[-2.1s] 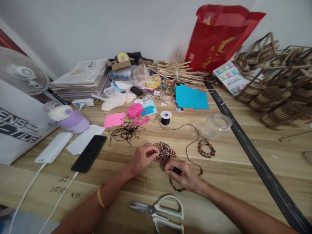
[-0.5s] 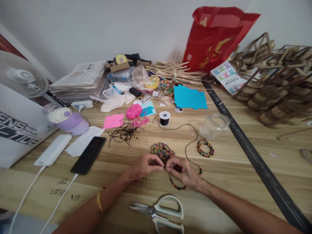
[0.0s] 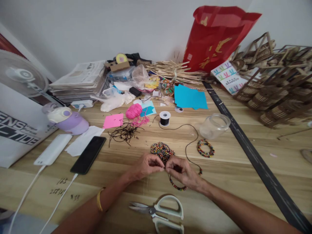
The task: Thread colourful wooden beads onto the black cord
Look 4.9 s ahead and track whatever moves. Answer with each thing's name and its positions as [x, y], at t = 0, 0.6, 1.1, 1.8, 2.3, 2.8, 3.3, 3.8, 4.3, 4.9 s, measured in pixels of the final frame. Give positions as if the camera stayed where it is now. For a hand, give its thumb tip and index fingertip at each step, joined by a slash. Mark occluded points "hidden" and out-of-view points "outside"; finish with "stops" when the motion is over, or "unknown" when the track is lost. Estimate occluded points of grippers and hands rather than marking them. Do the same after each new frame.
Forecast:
left hand: [164, 172]/[164, 169] [165, 172]/[164, 170] [165, 172]/[163, 170] [165, 173]/[163, 170] [165, 173]/[162, 170] [165, 171]/[163, 171] [164, 171]/[161, 170] [166, 173]/[164, 173] [164, 171]/[163, 172] [155, 160]/[155, 161]

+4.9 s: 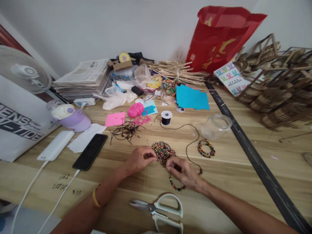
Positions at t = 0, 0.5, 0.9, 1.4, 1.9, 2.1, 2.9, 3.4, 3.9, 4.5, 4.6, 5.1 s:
left hand: [156, 159]/[156, 160] [158, 162]/[159, 164] [158, 162]/[159, 164] [161, 168]/[162, 167] [162, 168]/[164, 167] [162, 168]/[163, 167] [164, 171]/[164, 169] stops

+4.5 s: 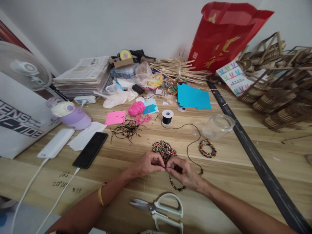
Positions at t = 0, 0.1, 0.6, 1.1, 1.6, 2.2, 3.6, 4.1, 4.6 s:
left hand: [166, 172]/[164, 169] [166, 172]/[164, 169] [166, 172]/[165, 170] [165, 171]/[164, 170] [165, 170]/[165, 170] [165, 170]/[163, 168] [164, 168]/[165, 165] [163, 168]/[164, 171] [160, 166]/[159, 170]
right hand: [166, 169]/[169, 173] [166, 169]/[169, 173] [166, 171]/[169, 173] [166, 172]/[169, 173] [165, 171]/[168, 171] [166, 173]/[168, 174] [164, 170]/[167, 171] [163, 173]/[166, 171] [191, 160]/[192, 161]

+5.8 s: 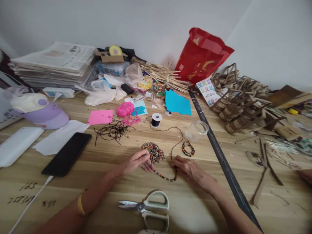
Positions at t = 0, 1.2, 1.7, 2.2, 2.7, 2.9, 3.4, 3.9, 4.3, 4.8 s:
black cord strung with colourful beads: [167, 179] [160, 192] [160, 169] [162, 167] [150, 172] [149, 174] stops
left hand: [152, 155]/[148, 162] [145, 176]/[139, 181] [148, 166]/[142, 171] [142, 191]/[142, 195] [145, 171]/[145, 173] [144, 170]/[145, 172] [144, 172]/[145, 174] [146, 172]/[145, 174] [144, 171]/[145, 174] [141, 157]/[142, 158]
right hand: [180, 168]/[173, 171] [180, 179]/[177, 182] [175, 174]/[176, 176] [181, 174]/[179, 176] [146, 176]/[149, 171] [147, 171]/[149, 172] [148, 172]/[148, 174] stops

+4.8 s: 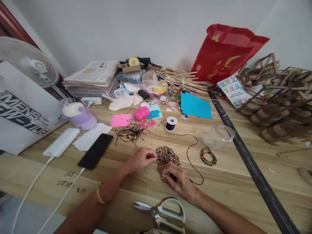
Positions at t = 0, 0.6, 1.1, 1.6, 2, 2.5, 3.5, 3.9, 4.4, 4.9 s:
black cord strung with colourful beads: [163, 179] [188, 179] [163, 180] [165, 178] [165, 179] [165, 179] stops
left hand: [155, 160]/[156, 161] [153, 162]/[154, 163] [155, 163]/[156, 165] [162, 171]/[161, 169] [162, 173]/[161, 169] [162, 174]/[161, 170] [162, 174]/[161, 171] stops

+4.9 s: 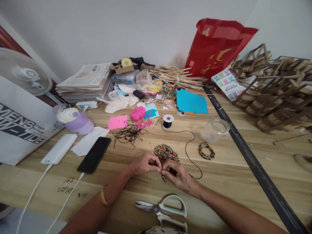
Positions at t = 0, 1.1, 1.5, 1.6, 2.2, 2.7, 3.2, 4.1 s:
small wooden bead: hidden hidden hidden hidden [157, 161] [159, 167] stops
left hand: [162, 172]/[160, 171] [154, 159]/[155, 160] [152, 160]/[154, 161] [153, 161]/[153, 162] [156, 164]/[157, 163] [160, 171]/[159, 168] stops

